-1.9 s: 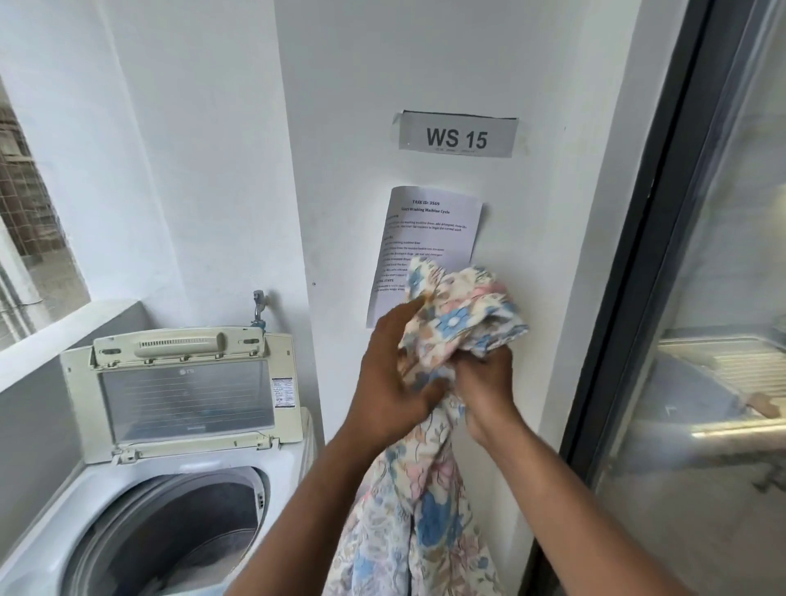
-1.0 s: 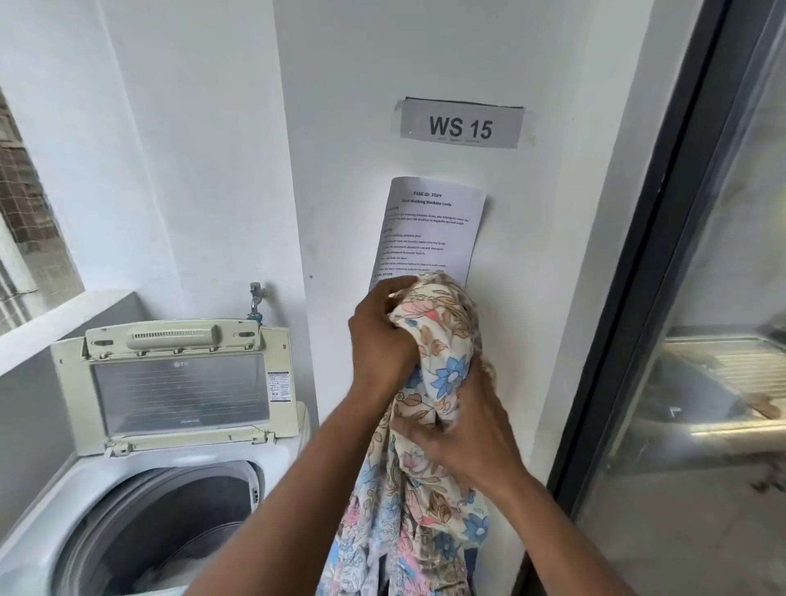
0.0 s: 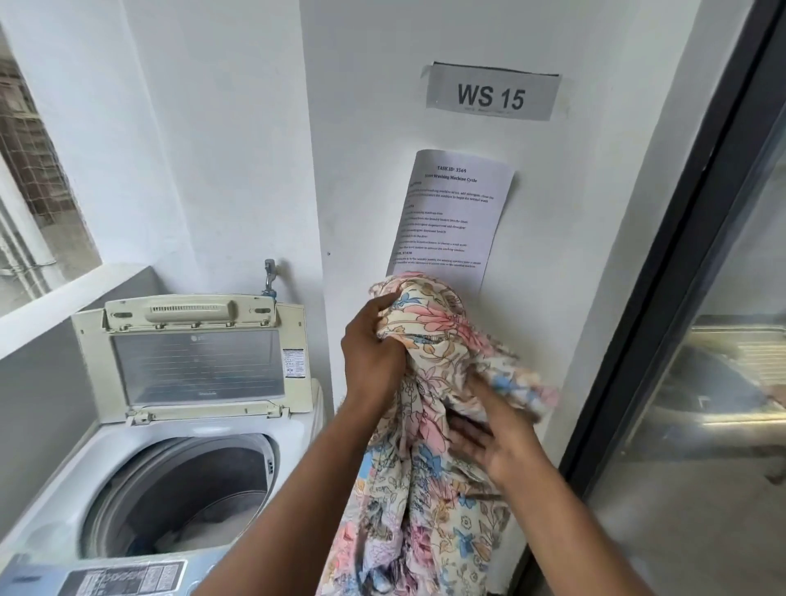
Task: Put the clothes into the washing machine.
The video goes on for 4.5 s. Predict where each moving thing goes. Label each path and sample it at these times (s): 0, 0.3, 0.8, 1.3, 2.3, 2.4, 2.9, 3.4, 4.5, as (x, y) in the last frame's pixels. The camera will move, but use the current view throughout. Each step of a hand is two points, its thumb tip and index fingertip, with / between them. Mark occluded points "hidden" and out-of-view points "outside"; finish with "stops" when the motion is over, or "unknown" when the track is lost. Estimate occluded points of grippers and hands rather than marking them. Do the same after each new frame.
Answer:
floral bedsheet: (424, 424) (436, 420) (446, 399) (449, 410) (441, 401) (442, 398) (440, 412) (433, 383) (398, 384)
left hand: (394, 334)/(400, 297) (425, 322)/(428, 282) (457, 388)/(413, 333) (417, 388)/(400, 333) (435, 388)/(385, 333) (415, 404)/(366, 360) (398, 386)/(383, 368) (474, 390)/(437, 324) (309, 408)/(295, 380)
right hand: (459, 374)/(468, 392) (406, 418)/(465, 337) (475, 345)/(499, 338) (479, 353)/(467, 358) (475, 339)/(504, 334) (485, 333)/(503, 332) (475, 389)/(457, 410) (449, 401)/(496, 351) (491, 391)/(480, 362)

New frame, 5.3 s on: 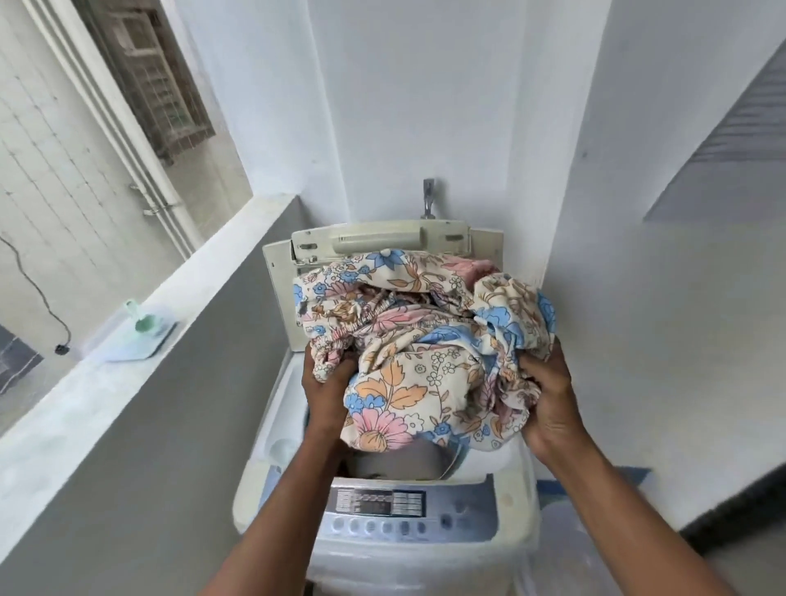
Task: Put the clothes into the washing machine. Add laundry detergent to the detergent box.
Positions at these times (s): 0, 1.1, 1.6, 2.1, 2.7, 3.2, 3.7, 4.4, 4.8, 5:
floral bedsheet: (420, 350) (372, 393) (383, 435) (384, 443) (377, 446) stops
detergent drawer: hidden hidden (396, 365) (396, 365) (396, 365) (393, 362) (390, 358) (385, 363) stops
left hand: (356, 366)/(343, 341) (358, 429)/(347, 381) (363, 463)/(353, 419) (373, 465)/(358, 427) (377, 391)/(373, 385) (384, 367)/(385, 366) (383, 371)/(382, 370) (378, 390)/(378, 390) (379, 396)/(376, 394) (364, 390)/(361, 386)
right hand: (509, 356)/(514, 328) (405, 414)/(441, 384) (404, 442)/(425, 420) (410, 454)/(427, 429) (394, 385)/(403, 380) (396, 367)/(396, 367) (392, 368)/(395, 368) (389, 384)/(392, 382) (384, 392)/(393, 392) (385, 383)/(393, 382)

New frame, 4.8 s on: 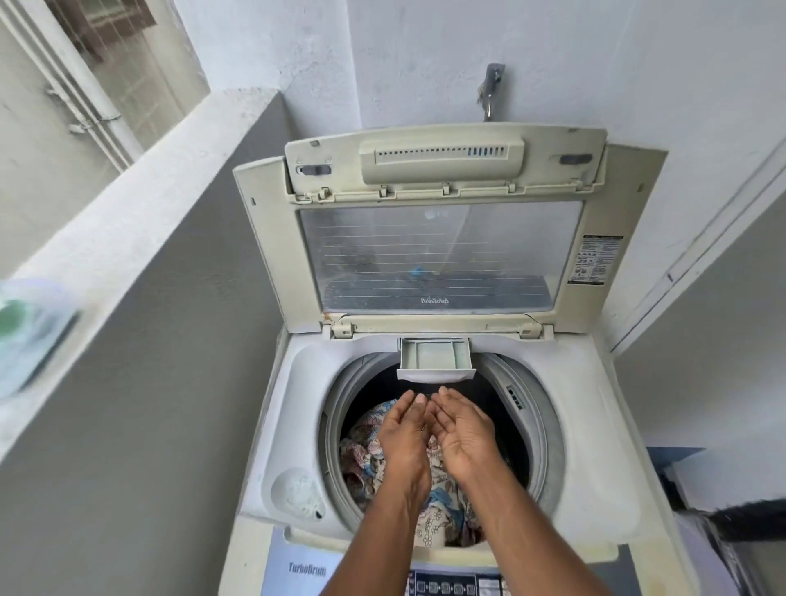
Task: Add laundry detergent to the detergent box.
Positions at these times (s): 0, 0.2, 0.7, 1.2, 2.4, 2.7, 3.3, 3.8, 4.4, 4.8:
green detergent scoop: (10, 317) (10, 317) (10, 317) (10, 317) outside outside (0, 296) outside outside outside
clear plastic detergent tub: (27, 334) (27, 334) (27, 334) (27, 334) (29, 342) (39, 338) (44, 333) (15, 336) (0, 340) (21, 345)
left hand: (426, 403)/(417, 396) (411, 403)/(403, 394) (242, 330)/(206, 301) outside outside outside (5, 367)/outside outside outside (5, 365)/outside
right hand: (435, 399)/(442, 394) (443, 393)/(450, 386) (305, 295)/(323, 276) outside outside outside (2, 290)/outside outside/(11, 334) outside outside

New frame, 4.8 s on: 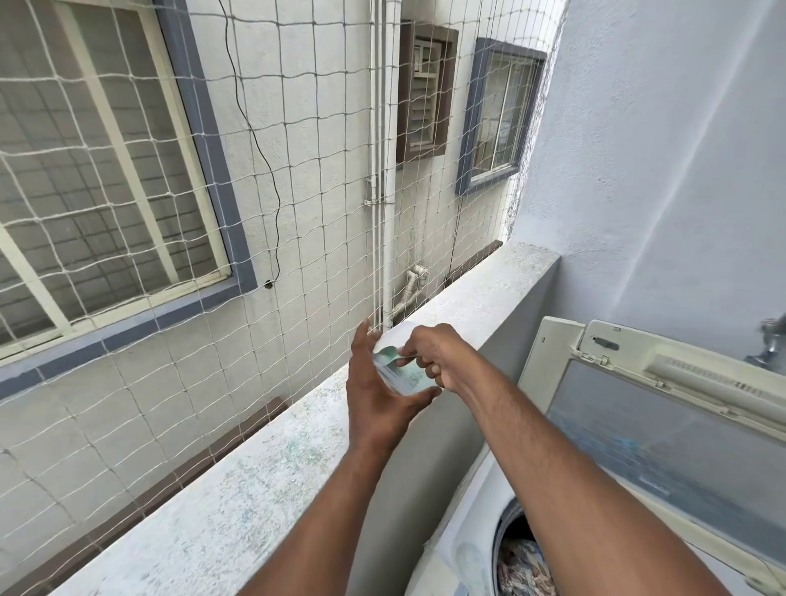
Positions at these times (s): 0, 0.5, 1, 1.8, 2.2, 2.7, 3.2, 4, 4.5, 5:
green detergent scoop: (394, 356) (413, 350) (470, 352) (612, 404) (660, 476) (646, 538) (647, 534) (650, 537) (625, 501) (548, 395)
left hand: (446, 393)/(375, 322) (439, 388)/(358, 325) (427, 366)/(380, 332) (566, 405)/(538, 375) (611, 465)/(586, 440) (605, 518)/(582, 500) (598, 529)/(595, 519) (593, 539)/(588, 517) (576, 494)/(573, 473) (503, 391)/(487, 371)
right hand: (400, 353)/(401, 359) (425, 351)/(416, 361) (487, 361)/(466, 364) (628, 427)/(614, 426) (671, 500)/(662, 500) (657, 558)/(654, 560) (658, 548)/(656, 547) (655, 588)/(660, 566) (647, 529)/(645, 536) (567, 416)/(574, 425)

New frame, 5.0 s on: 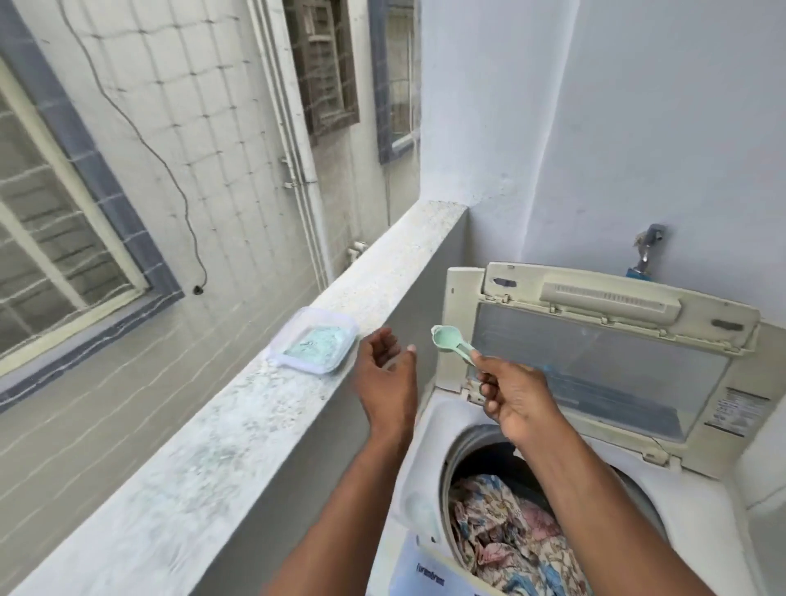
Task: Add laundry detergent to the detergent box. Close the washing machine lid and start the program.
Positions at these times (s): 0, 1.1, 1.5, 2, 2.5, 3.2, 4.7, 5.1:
green detergent scoop: (453, 342) (322, 344) stops
left hand: (409, 347)/(391, 332) (318, 350)/(272, 320) (367, 318)/(328, 282) (514, 380)/(494, 350) (539, 448)/(520, 417) (533, 450)/(529, 443) (556, 407)/(548, 376) (584, 329)/(586, 270)
right hand: (468, 357)/(475, 364) (337, 339)/(353, 344) (408, 319)/(421, 322) (566, 387)/(583, 390) (566, 452)/(591, 447) (568, 465)/(590, 463) (589, 389)/(613, 385) (622, 303)/(642, 286)

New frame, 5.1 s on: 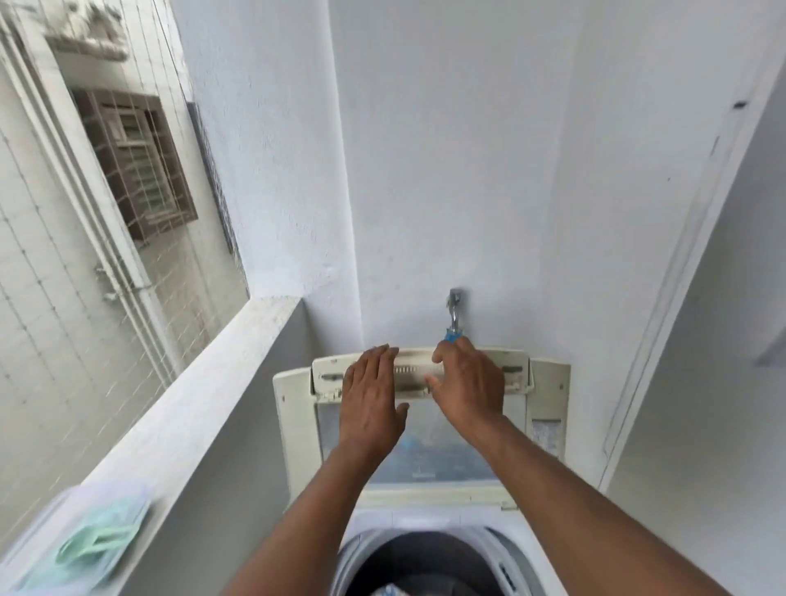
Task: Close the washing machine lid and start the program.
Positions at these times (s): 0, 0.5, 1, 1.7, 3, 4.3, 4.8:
washing machine lid: (424, 430) (419, 425) (426, 446) (430, 534) outside outside outside
left hand: (406, 407)/(393, 351) (404, 377)/(405, 354) (406, 411)/(406, 384) (413, 567)/(413, 523) outside outside outside
right hand: (427, 376)/(437, 357) (427, 391)/(431, 354) (427, 412)/(430, 369) (444, 582)/(448, 525) outside outside outside

